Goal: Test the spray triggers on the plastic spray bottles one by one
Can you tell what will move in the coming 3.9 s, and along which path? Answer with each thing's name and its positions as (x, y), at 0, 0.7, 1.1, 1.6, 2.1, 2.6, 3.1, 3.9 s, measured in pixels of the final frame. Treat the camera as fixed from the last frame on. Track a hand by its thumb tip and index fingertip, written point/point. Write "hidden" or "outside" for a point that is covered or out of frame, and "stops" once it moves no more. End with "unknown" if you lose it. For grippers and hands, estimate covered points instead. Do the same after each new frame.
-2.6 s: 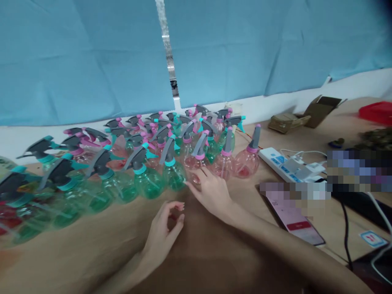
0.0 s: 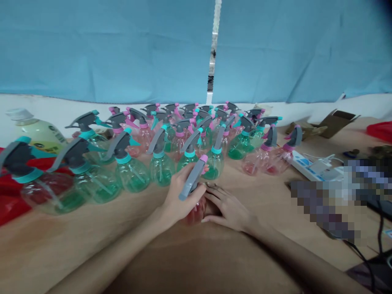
left hand: (200, 184)/(208, 171) (200, 181)/(203, 182) (201, 178)/(207, 169) (202, 177)/(207, 168) (203, 177)/(207, 169) (201, 178)/(205, 174) (201, 179)/(204, 179) (201, 175)/(201, 177)
right hand: (206, 225)/(202, 191) (206, 225)/(202, 190) (207, 224)/(202, 190) (207, 216)/(202, 191) stops

